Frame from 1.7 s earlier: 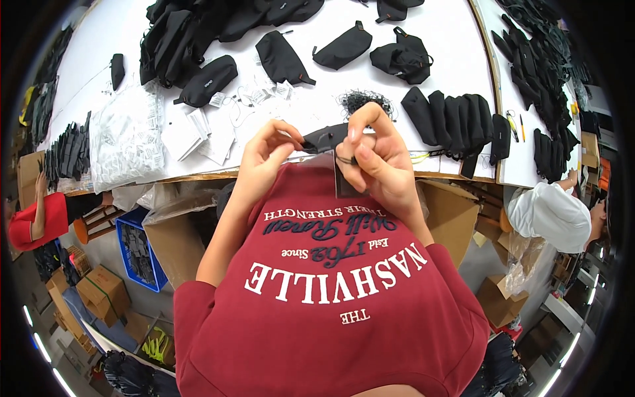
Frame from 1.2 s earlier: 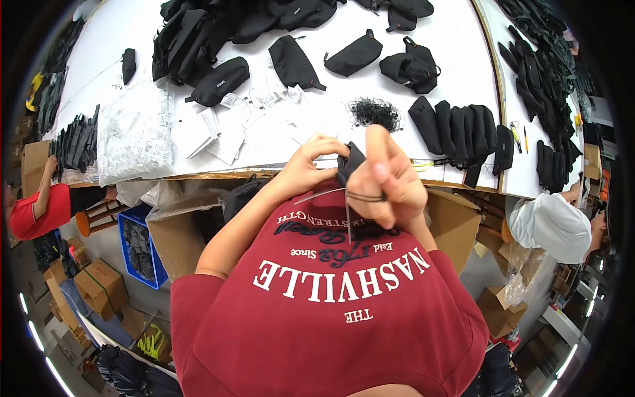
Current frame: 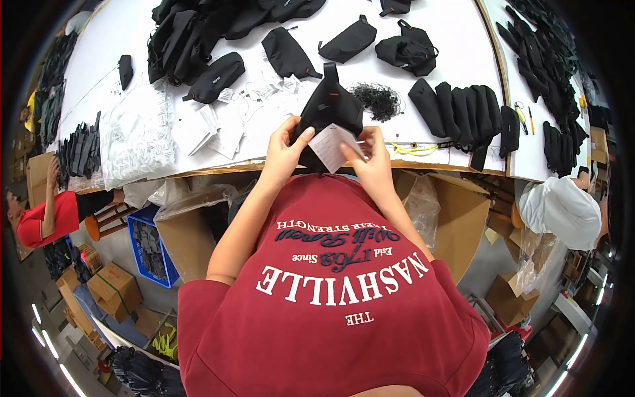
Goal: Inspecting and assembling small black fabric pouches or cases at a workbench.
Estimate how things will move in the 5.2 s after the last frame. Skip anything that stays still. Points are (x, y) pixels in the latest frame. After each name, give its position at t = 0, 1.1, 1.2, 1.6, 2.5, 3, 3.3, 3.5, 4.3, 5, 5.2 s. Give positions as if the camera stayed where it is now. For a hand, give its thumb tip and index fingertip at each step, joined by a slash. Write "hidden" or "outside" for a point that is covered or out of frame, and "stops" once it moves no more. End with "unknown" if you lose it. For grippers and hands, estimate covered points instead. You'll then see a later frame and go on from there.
black zip pouch: (327, 107) (354, 151) (356, 150) (361, 151) (339, 108) (325, 93) (320, 87) (297, 82) (279, 160) (224, 161) (226, 149)
black and white hang tag with string: (335, 147) (386, 96) (382, 97) (367, 100) hidden hidden hidden hidden hidden hidden hidden
left hand: (312, 128)/(313, 128) (320, 156)/(313, 148) (322, 158)/(315, 150) (323, 159)/(317, 151) (323, 105)/(319, 100) (261, 81)/(257, 82) (312, 98)/(310, 80) (284, 94)/(280, 79) (308, 80)/(317, 79) (241, 48)/(258, 41) (231, 55)/(246, 48)
right hand: (342, 146)/(359, 131) (397, 93)/(381, 100) (391, 93)/(377, 103) (375, 100)/(364, 118) (356, 137)/(372, 135) (359, 134)/(367, 131) (348, 126)/(354, 121) (340, 129)/(348, 121) (330, 75)/(333, 62) (306, 162)/(309, 154) (309, 153)/(317, 130)

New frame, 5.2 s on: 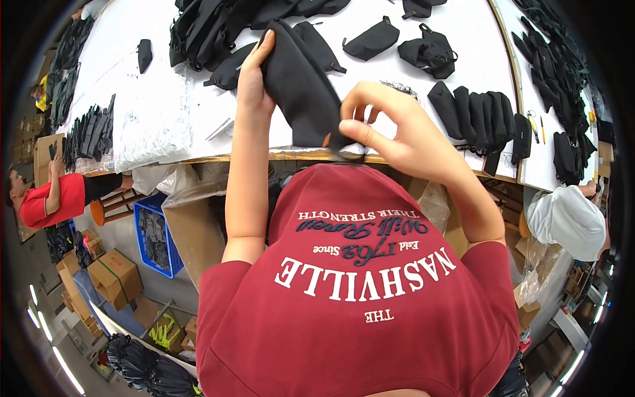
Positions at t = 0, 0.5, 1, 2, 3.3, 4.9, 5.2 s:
black zip pouch: (303, 89) (319, 139) (348, 154) (509, 123) (515, 128) stops
black and white hang tag with string: hidden hidden hidden (318, 113) (308, 98) (312, 110) (321, 133)
left hand: (267, 38)/(281, 33) (296, 145)/(273, 112) (309, 137)/(311, 129) (314, 124)/(294, 116) (292, 95)/(287, 89) (319, 105)/(315, 102) (330, 106)/(331, 113)
right hand: (346, 133)/(354, 113) (371, 129)/(353, 130) (374, 158)/(375, 136) (512, 145)/(518, 132) (365, 108)/(364, 110) (334, 104)/(337, 102) (339, 116)/(342, 113)

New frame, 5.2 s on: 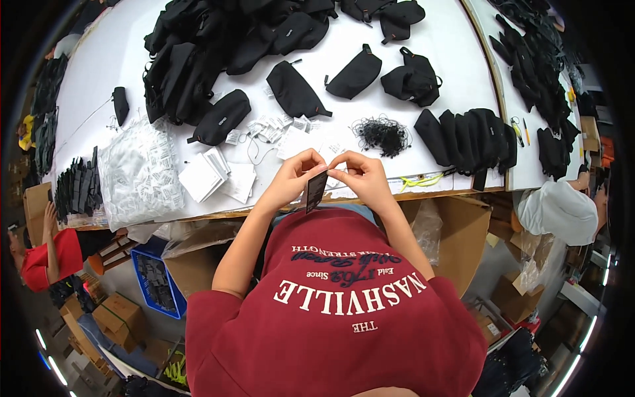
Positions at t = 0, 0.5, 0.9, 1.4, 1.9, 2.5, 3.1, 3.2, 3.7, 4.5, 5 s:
black zip pouch: (295, 89) (291, 86) (320, 109) (324, 135) (342, 139) (350, 142) (346, 170) (342, 156) (390, 191) (387, 210) (361, 225)
black and white hang tag with string: (316, 189) (346, 157) (377, 150) (340, 164) (353, 158) (362, 154) (358, 132) (370, 147) hidden hidden (411, 209)
left hand: (323, 166)/(324, 171) (322, 114)/(322, 107) (323, 127)/(321, 122) (330, 158)/(327, 156) (345, 158)/(343, 156) (363, 159)/(360, 159) (381, 173)/(377, 169) (394, 189)/(388, 185) (356, 181)/(369, 165) (356, 215)/(370, 204) (346, 245)/(334, 240)
right hand: (332, 174)/(335, 170) (355, 147)/(353, 149) (370, 135)/(367, 135) (342, 160)/(340, 155) (379, 146)/(371, 145) (373, 153)/(371, 147) (363, 144)/(352, 155) (358, 147)/(349, 157) (381, 171)/(368, 167) (386, 195)/(380, 192) (408, 219)/(393, 201)

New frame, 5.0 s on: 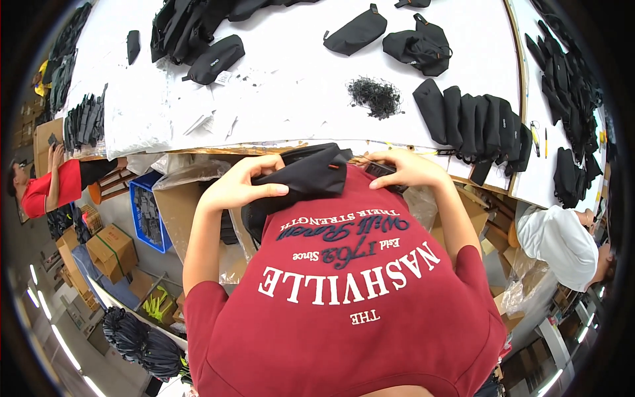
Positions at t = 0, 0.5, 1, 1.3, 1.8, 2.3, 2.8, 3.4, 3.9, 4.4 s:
black zip pouch: (306, 174) (306, 168) (314, 174) (311, 147) (327, 133) (332, 108) (326, 98) (299, 84) (309, 124) (284, 96)
black and white hang tag with string: (385, 177) (414, 81) (338, 83) (366, 60) hidden hidden hidden hidden hidden hidden
small white desiccant packet: hidden hidden hidden hidden hidden (266, 62) (323, 74) hidden hidden hidden
left hand: (288, 192)/(280, 185) (287, 179)/(279, 175) (297, 190)/(287, 184) (294, 164)/(284, 152) (313, 144)/(318, 134) (275, 64)/(269, 59) (323, 81)/(325, 74) (266, 54)/(275, 49) (308, 69)/(320, 67) (273, 43)/(287, 45)
right hand: (373, 185)/(363, 163) (448, 95)/(415, 88) (349, 78)/(354, 106) (374, 61)/(369, 78) (337, 143)/(349, 138) (357, 133)/(366, 131) (344, 116)/(353, 113) (341, 105)/(356, 116) (337, 57)/(341, 45) (323, 144)/(320, 135)

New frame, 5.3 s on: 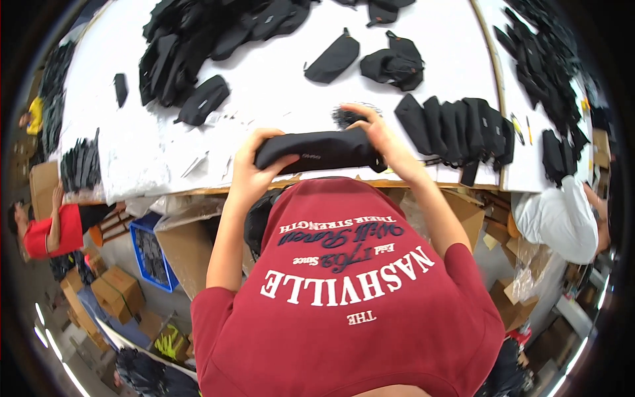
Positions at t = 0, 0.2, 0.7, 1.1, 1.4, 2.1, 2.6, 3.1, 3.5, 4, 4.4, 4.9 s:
black zip pouch: (317, 151) (331, 164) (455, 110) (472, 123) (476, 120) stops
black and white hang tag with string: hidden hidden hidden hidden (280, 137) (269, 155) (297, 122) (315, 132) (321, 130) (332, 144) (307, 124) (314, 129)
left hand: (294, 159)/(285, 136) (304, 159)/(307, 131) (286, 125)/(280, 112) (266, 145)/(242, 132) (278, 146)/(261, 138) (262, 148)/(251, 139) (313, 129)/(298, 115) (325, 131)/(321, 126) (331, 127)/(327, 122) (334, 115)/(338, 124) (295, 99)/(296, 100) (176, 122)/(177, 112)
right hand: (361, 129)/(341, 120) (362, 162)/(351, 139) (474, 140)/(476, 126) (479, 133)/(484, 123) (408, 112)/(408, 109) (327, 100)/(330, 98) (377, 92)/(375, 91) (346, 123)/(347, 121) (349, 121)/(350, 120) (349, 123)/(353, 120) (319, 121)/(321, 126) (323, 131)/(325, 136)

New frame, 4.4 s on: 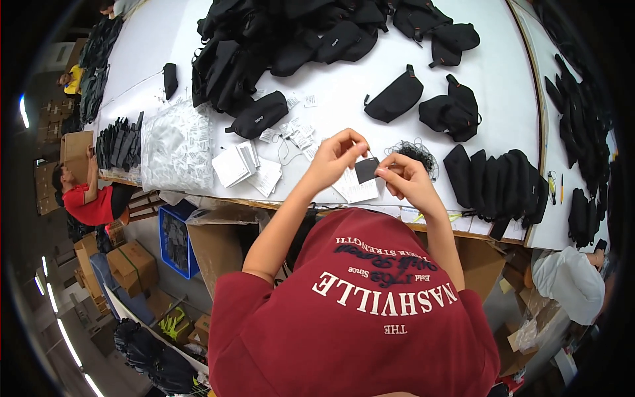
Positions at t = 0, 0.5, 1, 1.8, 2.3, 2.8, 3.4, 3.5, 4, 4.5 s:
black zip pouch: (259, 114) (264, 112) (314, 161) (374, 199) (368, 218) (381, 227) (388, 223) (397, 226) (387, 221) (387, 207)
black and white hang tag with string: (367, 170) (372, 173) (366, 175) (388, 183) (407, 191) (404, 193) (438, 216) (442, 214) (404, 205) (385, 225)
left hand: (360, 143)/(360, 142) (229, 127)/(232, 117) (313, 148)/(301, 149) (378, 203)/(380, 197) (388, 217)/(387, 214) (397, 229)/(393, 227) (389, 207)/(398, 203) (385, 214)/(406, 208) (387, 217)/(396, 196) (365, 207)/(372, 192)
right hand: (380, 172)/(380, 175) (380, 180)/(381, 184) (371, 177)/(374, 175) (392, 213)/(393, 205) (430, 214)/(430, 207) (417, 220)/(417, 210) (424, 225)/(425, 217) (428, 224)/(429, 216) (459, 224)/(462, 213) (471, 215)/(471, 204)

